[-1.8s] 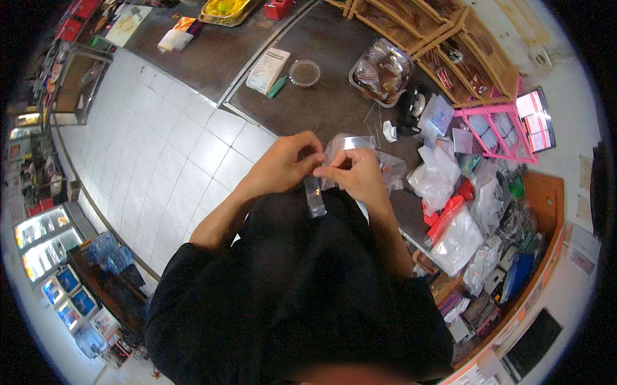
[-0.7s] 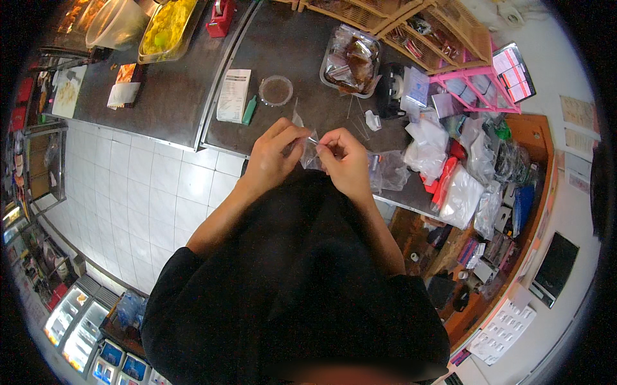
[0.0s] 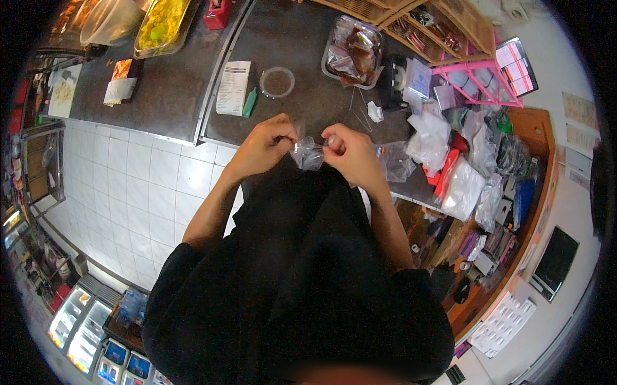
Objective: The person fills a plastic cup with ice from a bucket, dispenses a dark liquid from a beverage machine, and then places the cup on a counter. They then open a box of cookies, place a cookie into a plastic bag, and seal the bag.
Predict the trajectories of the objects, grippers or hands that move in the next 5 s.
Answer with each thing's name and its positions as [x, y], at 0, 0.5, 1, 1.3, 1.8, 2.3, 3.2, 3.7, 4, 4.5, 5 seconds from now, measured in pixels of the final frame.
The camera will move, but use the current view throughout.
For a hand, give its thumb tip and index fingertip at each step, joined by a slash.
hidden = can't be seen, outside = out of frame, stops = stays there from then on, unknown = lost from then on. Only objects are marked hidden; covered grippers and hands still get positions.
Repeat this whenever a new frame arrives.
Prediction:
small clear plastic bag: [307, 152] [296, 133] [291, 127] [292, 134] [258, 126] [271, 122] [270, 120] [366, 126] [420, 154] [342, 144] [349, 144]
sealed plastic cup of dark drink: [277, 82] [277, 82] [277, 82] [277, 82] [277, 81] [287, 72] [274, 120] [368, 127] [429, 155] [345, 146] [350, 144]
clear carrier bag with purple and orange food box: [388, 162] [388, 162] [388, 162] [388, 162] [388, 162] [388, 162] [388, 162] [375, 162] [368, 162] [365, 162] [351, 155]
left hand: [287, 145]/[290, 144] [284, 135]/[265, 135] [269, 129]/[258, 134] [267, 134]/[264, 120] [238, 128]/[243, 106] [256, 117]/[264, 115] [298, 132]/[300, 131] [428, 186]/[434, 168] [380, 177]/[382, 157] [345, 161]/[340, 146] [339, 152]/[340, 137]
right hand: [327, 150]/[331, 141] [318, 138]/[323, 134] [320, 130]/[330, 132] [318, 124]/[325, 113] [279, 104]/[277, 63] [290, 91]/[283, 57] [279, 123]/[282, 110] [359, 150]/[377, 103] [408, 165]/[425, 133] [346, 163]/[345, 135] [354, 155]/[354, 137]

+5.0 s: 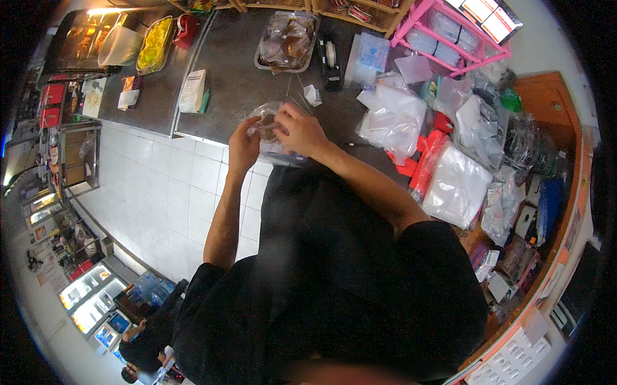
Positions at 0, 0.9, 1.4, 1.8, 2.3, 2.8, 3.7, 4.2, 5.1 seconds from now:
small clear plastic bag: [267, 125] [268, 141] stops
sealed plastic cup of dark drink: [269, 125] [267, 142] stops
thin black drinking straw: hidden hidden hidden hidden [408, 112] [286, 137] hidden hidden hidden
left hand: [257, 133]/[258, 119] [255, 145]/[261, 137] [257, 161]/[254, 165] [266, 165]/[258, 165] [265, 166]/[259, 175] [242, 151]/[237, 161] [249, 139]/[245, 129] [233, 120]/[227, 106] [245, 125]/[237, 92]
right hand: [278, 136]/[275, 118] [418, 99]/[419, 95] [473, 97]/[474, 94] [482, 94]/[484, 92] [429, 96]/[425, 93] [289, 145]/[278, 131] [309, 113]/[310, 109] [253, 115]/[259, 107] [265, 120]/[268, 115]

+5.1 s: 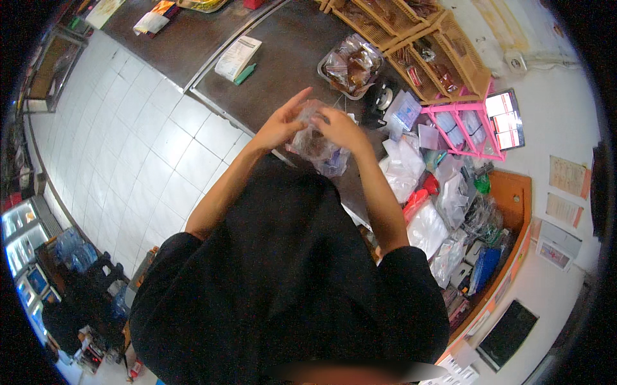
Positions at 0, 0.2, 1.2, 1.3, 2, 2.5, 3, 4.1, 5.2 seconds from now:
sealed plastic cup of dark drink: [312, 143] [312, 143] [312, 143] [312, 143] [320, 151] [319, 118] [349, 106] [297, 132] [297, 132]
clear carrier bag with purple and orange food box: [320, 144] [323, 140] [328, 139] [327, 139] [322, 145] [331, 132] [389, 147] [283, 129] [275, 127]
translucent plastic packet: [447, 168] [447, 168] [447, 168] [447, 168] [447, 168] [447, 168] [447, 168] [441, 175] [481, 168]
left hand: [303, 125]/[309, 90] [300, 132]/[314, 93] [296, 134]/[310, 118] [277, 131]/[292, 104] [320, 164]/[330, 137] [335, 121]/[338, 112] [402, 59]/[402, 78] [280, 106]/[261, 112] [269, 109]/[253, 119]
right hand: [315, 129]/[316, 124] [318, 145]/[320, 138] [374, 187]/[377, 170] [380, 187]/[390, 162] [326, 148]/[331, 139] [350, 191]/[369, 172] [376, 176]/[436, 172] [444, 178]/[448, 172] [452, 151]/[452, 149]

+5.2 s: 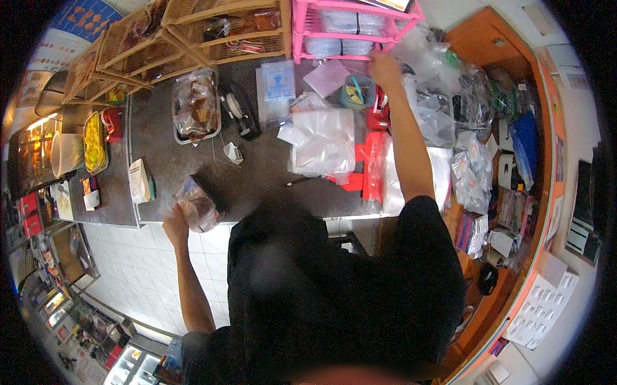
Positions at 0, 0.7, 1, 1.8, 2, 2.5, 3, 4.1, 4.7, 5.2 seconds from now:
sealed plastic cup of dark drink: [193, 210] [193, 210] [193, 210] [193, 210] [193, 210] [183, 205] [166, 203] stops
clear carrier bag with purple and orange food box: [198, 204] [198, 209] [197, 208] [197, 206] [198, 206] [195, 200] [186, 196] [188, 189] stops
translucent plastic packet: [415, 50] [406, 64] [406, 64] [406, 64] [406, 64] hidden hidden hidden hidden hidden
left hand: [176, 203]/[179, 214] [178, 212]/[182, 219] [177, 211]/[183, 219] [177, 209]/[181, 215] [179, 208]/[182, 215] [177, 200]/[183, 202] [177, 204]/[173, 199] [178, 195]/[178, 188] [179, 193]/[176, 191] [178, 189]/[176, 187]
right hand: [371, 62]/[372, 58] [349, 75]/[351, 75] [370, 65]/[372, 63] [375, 82]/[374, 80] [375, 81]/[378, 79] [389, 67]/[391, 67] [180, 188]/[176, 184] [181, 193]/[183, 191] [185, 191]/[190, 191] [181, 196]/[181, 195]

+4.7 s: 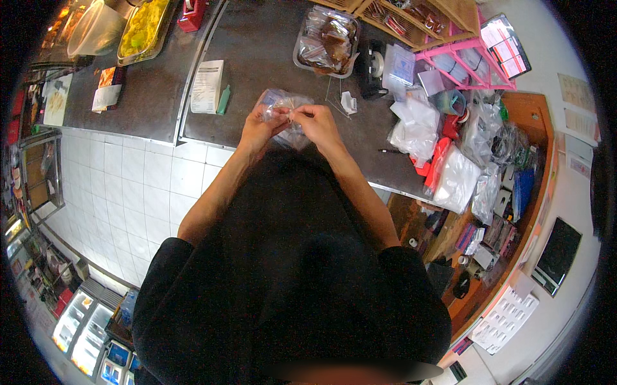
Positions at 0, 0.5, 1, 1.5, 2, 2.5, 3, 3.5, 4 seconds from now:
sealed plastic cup of dark drink: [292, 119] [292, 119] [292, 119] [292, 119] [291, 117] [291, 115] [290, 113] [296, 106] [300, 109]
clear carrier bag with purple and orange food box: [286, 117] [287, 116] [290, 115] [287, 122] [287, 122] [287, 122] [290, 128] [303, 125] [317, 132]
white printed receipt: [206, 87] [206, 87] [206, 87] [208, 85] [299, 109] [354, 104] [325, 123] [353, 124] [332, 122]
left hand: [283, 116]/[280, 112] [287, 111]/[283, 108] [289, 108]/[285, 107] [203, 82]/[193, 81] [279, 106]/[267, 93] [319, 87]/[307, 67] [302, 116]/[292, 101] [294, 110]/[289, 103] [294, 110]/[290, 100]
right hand: [291, 116]/[293, 119] [293, 120]/[293, 119] [294, 129]/[292, 127] [317, 137]/[312, 130] [312, 113]/[317, 105] [362, 128]/[358, 123] [338, 138]/[337, 135] [363, 131]/[357, 130] [345, 135]/[339, 135]

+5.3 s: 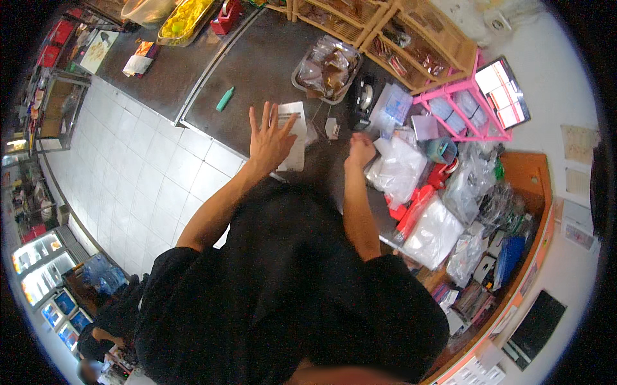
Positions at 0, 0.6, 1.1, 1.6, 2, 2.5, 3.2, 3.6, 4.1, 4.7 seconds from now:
left hand: [294, 136]/[297, 113] [293, 139]/[296, 120] [287, 132]/[302, 114] [289, 136]/[292, 101] [286, 139]/[294, 112] [288, 138]/[296, 111] [298, 148]/[306, 126] [291, 146]/[298, 121] [291, 141]/[295, 116] [273, 131]/[267, 113]
right hand: [353, 134]/[356, 133] [292, 104]/[292, 104] [368, 112]/[364, 113] [335, 115]/[333, 122] [299, 118]/[303, 127] [363, 108]/[360, 112] [333, 131]/[331, 133] [318, 139]/[318, 144] [295, 131]/[309, 126] [344, 197]/[348, 196]

